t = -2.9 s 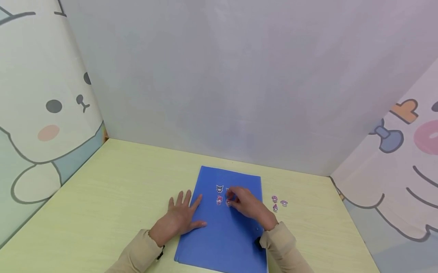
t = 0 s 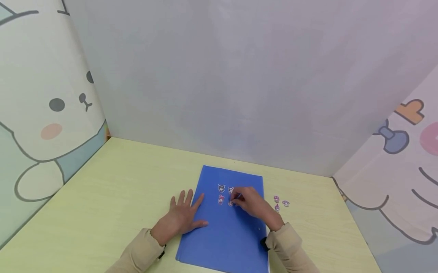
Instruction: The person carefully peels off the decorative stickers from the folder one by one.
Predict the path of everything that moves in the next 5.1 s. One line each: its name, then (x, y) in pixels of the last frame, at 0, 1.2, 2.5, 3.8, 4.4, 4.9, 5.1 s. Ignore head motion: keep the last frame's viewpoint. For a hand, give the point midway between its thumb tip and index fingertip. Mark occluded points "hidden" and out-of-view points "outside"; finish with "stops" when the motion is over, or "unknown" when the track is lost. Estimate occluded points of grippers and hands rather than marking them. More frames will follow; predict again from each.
purple and white cartoon sticker: (231, 202) (239, 203) (258, 202) (278, 205) (285, 208) stops
right hand: (232, 204) (242, 204) (259, 203) (281, 205) (286, 209) stops

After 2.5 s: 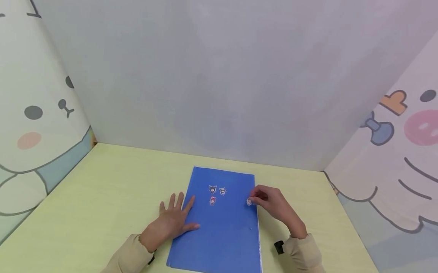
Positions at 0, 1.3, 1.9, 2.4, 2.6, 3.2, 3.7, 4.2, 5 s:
purple and white cartoon sticker: (249, 202) (270, 204) (277, 206) stops
right hand: (251, 203) (273, 204) (278, 207) (277, 210) (277, 209) (277, 207) (271, 204) (262, 199) (246, 197)

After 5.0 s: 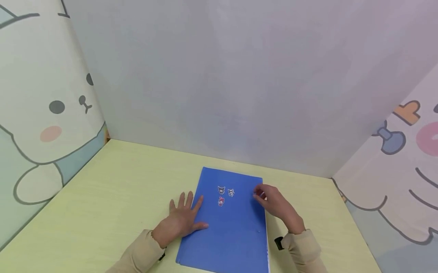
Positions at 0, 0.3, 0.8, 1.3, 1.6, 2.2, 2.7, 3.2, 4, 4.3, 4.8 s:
right hand: (255, 199) (250, 198) (242, 199) (234, 200) (230, 201) (223, 203) (222, 205) (220, 204) (224, 204) (225, 204) (231, 204)

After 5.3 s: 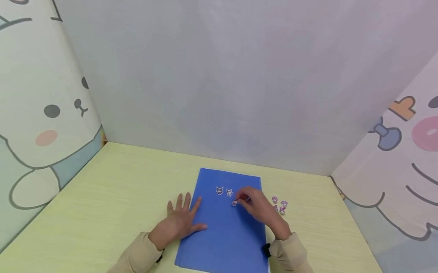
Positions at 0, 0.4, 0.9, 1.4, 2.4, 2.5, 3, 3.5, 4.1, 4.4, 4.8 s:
pink cartoon sticker: (235, 202) (239, 202) (247, 202) (251, 202) (265, 207) (267, 207) (272, 210) (275, 216) (277, 219) stops
right hand: (237, 204) (241, 204) (249, 203) (254, 204) (268, 207) (270, 207) (274, 210) (277, 218) (279, 221) stops

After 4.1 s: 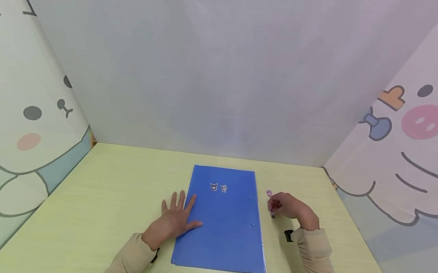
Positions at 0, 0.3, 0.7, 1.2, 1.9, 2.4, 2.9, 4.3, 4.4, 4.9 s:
right hand: (274, 215) (275, 215) (274, 215) (275, 214) (273, 211) (265, 200) (258, 192) (234, 192) (233, 192) (228, 193)

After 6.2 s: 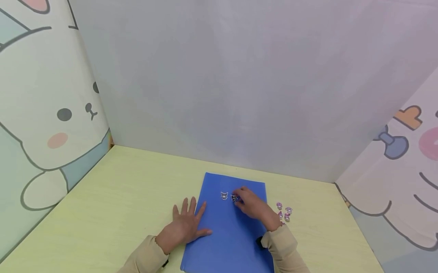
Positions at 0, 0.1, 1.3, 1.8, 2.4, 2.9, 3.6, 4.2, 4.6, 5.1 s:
dark-eared white cartoon sticker: (234, 198) (235, 198) (235, 198) (242, 199) (249, 202) (255, 205) (266, 208) (274, 210) (281, 213) (284, 217)
right hand: (235, 202) (235, 202) (237, 200) (243, 200) (250, 204) (257, 207) (267, 210) (275, 212) (282, 214) (287, 221)

